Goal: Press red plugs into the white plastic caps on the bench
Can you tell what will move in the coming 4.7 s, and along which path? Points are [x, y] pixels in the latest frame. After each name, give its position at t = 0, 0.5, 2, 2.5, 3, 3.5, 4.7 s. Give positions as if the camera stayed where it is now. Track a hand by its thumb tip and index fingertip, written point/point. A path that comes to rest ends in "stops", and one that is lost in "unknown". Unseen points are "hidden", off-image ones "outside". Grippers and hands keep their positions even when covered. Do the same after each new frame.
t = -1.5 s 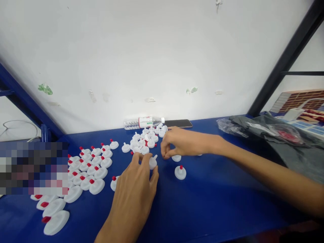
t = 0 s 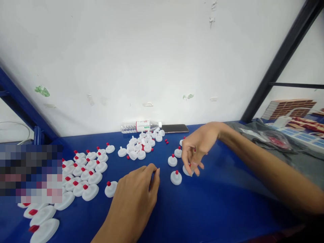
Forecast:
white plastic cap: hidden hidden [142, 171] [147, 175] [146, 171] [142, 164] [144, 159]
small red plug: [177, 164] [189, 167] stops
small red plug: hidden hidden hidden hidden [160, 141] [146, 147] hidden
left hand: [155, 172]/[155, 182] [128, 188]/[133, 178] [143, 170]/[146, 165] [143, 179]/[147, 171] [146, 174]/[147, 167] [143, 166]/[139, 151] [148, 161]/[144, 148]
right hand: [195, 172]/[194, 178] [189, 168]/[185, 166] [165, 138]/[163, 136] [166, 149]/[168, 146] [162, 146]/[165, 142] [149, 157]/[148, 149] [142, 156]/[141, 154]

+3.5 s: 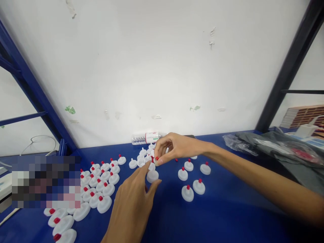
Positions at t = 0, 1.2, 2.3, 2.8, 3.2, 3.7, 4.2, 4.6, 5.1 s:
white plastic cap: [152, 175] [154, 171] [176, 152] stops
white plastic cap: hidden hidden [166, 150] [168, 148] [154, 171] [152, 173] [152, 174] [153, 175] [150, 174]
left hand: [154, 177]/[150, 162] [158, 173]/[154, 160] [148, 172]/[152, 157] [152, 170]/[149, 153] [157, 170]/[157, 164] [154, 173]/[154, 168] [154, 175]/[154, 167] [154, 176]/[154, 168] [148, 176]/[150, 161]
right hand: [160, 169]/[159, 161] [154, 168]/[152, 166] [174, 150]/[170, 146] [169, 146]/[168, 148] [157, 162]/[158, 161] [178, 160]/[176, 160] [176, 163]/[174, 159] [172, 167]/[172, 170] [162, 173]/[156, 165]

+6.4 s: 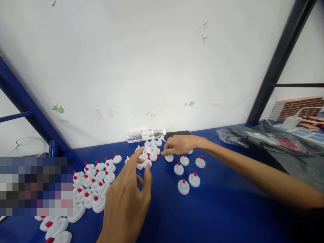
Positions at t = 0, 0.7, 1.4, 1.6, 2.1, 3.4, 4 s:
white plastic cap: hidden hidden [164, 140] [167, 140] [149, 152] [151, 180] [150, 176]
small red plug: hidden hidden [155, 159] [155, 159] [155, 159] hidden [149, 168]
left hand: [146, 166]/[143, 148] [147, 167]/[150, 159] [147, 169]/[152, 164] [147, 169]/[153, 165] [149, 166]/[144, 145] [147, 183]/[150, 178] [149, 178]/[150, 177]
right hand: [162, 157]/[170, 159] [170, 143]/[165, 146] [169, 139]/[164, 139] [170, 142]/[166, 139] [152, 149]/[153, 148] [155, 158]/[156, 157] [149, 172]/[151, 168]

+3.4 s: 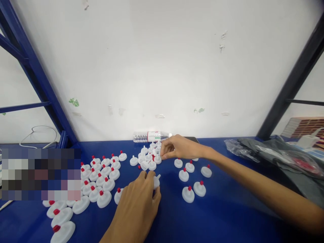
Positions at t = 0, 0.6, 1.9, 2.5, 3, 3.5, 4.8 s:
white plastic cap: [155, 182] [155, 178] [175, 180] stops
white plastic cap: hidden hidden [165, 146] [165, 145] [157, 173] [157, 175] [156, 170]
small red plug: hidden [157, 170] [175, 174] stops
left hand: [151, 185]/[154, 180] [154, 180]/[154, 179] [160, 185]/[160, 175] [158, 176]/[154, 161] [158, 175]/[156, 166] [158, 177]/[156, 169] [156, 174]/[153, 162]
right hand: [162, 161]/[162, 160] [157, 173]/[158, 170] [168, 144]/[164, 143] [167, 143]/[165, 145] [166, 144]/[162, 147] [169, 154]/[167, 156] [161, 165]/[157, 163]

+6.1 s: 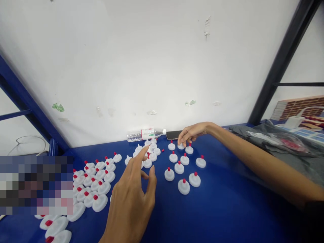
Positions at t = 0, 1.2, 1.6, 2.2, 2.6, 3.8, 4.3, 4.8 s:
white plastic cap: hidden [147, 169] [147, 171] [148, 169] [146, 168] [169, 147] [170, 145] hidden
small red plug: [163, 151] hidden hidden hidden [150, 153] hidden hidden hidden
left hand: [151, 167]/[147, 147] [152, 168]/[147, 153] [149, 169]/[148, 161] [149, 169]/[149, 160] [151, 166]/[142, 151] [154, 167]/[145, 145] [151, 168]/[144, 147] [149, 168]/[145, 150]
right hand: [180, 144]/[179, 147] [151, 159]/[148, 160] [164, 151]/[162, 152] [163, 152]/[160, 153] [154, 159]/[148, 156] [169, 147]/[168, 147] [172, 151]/[169, 147] [155, 154]/[155, 155]

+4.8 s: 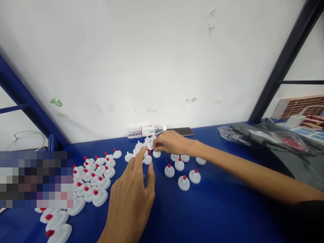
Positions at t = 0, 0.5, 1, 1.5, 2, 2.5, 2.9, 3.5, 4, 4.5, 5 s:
white plastic cap: [156, 154] [141, 160] [142, 164] [147, 163] [146, 164] [163, 155] [167, 154] stops
white plastic cap: hidden hidden hidden hidden hidden [153, 138] [153, 139] [132, 156] [120, 159] [122, 160] [126, 161]
small red plug: hidden [161, 153] [156, 151] [150, 148] [148, 153] [163, 149] [166, 149] [166, 149] [166, 149] hidden hidden
left hand: [150, 165]/[145, 147] [145, 169]/[146, 164] [145, 170]/[148, 174] [150, 162]/[140, 142] [151, 163]/[136, 139] [148, 161]/[138, 139] [148, 162]/[140, 141] [143, 159]/[133, 146] [131, 158]/[124, 151] [134, 160]/[127, 155] [136, 160]/[129, 155]
right hand: [156, 151]/[156, 152] [154, 149]/[152, 150] [160, 153]/[162, 155] [154, 150]/[149, 146] [151, 162]/[147, 156] [164, 154]/[165, 152] [156, 141]/[157, 141] [137, 154]/[139, 152] [152, 150]/[149, 151] [152, 150]/[150, 152] [154, 152]/[155, 152]

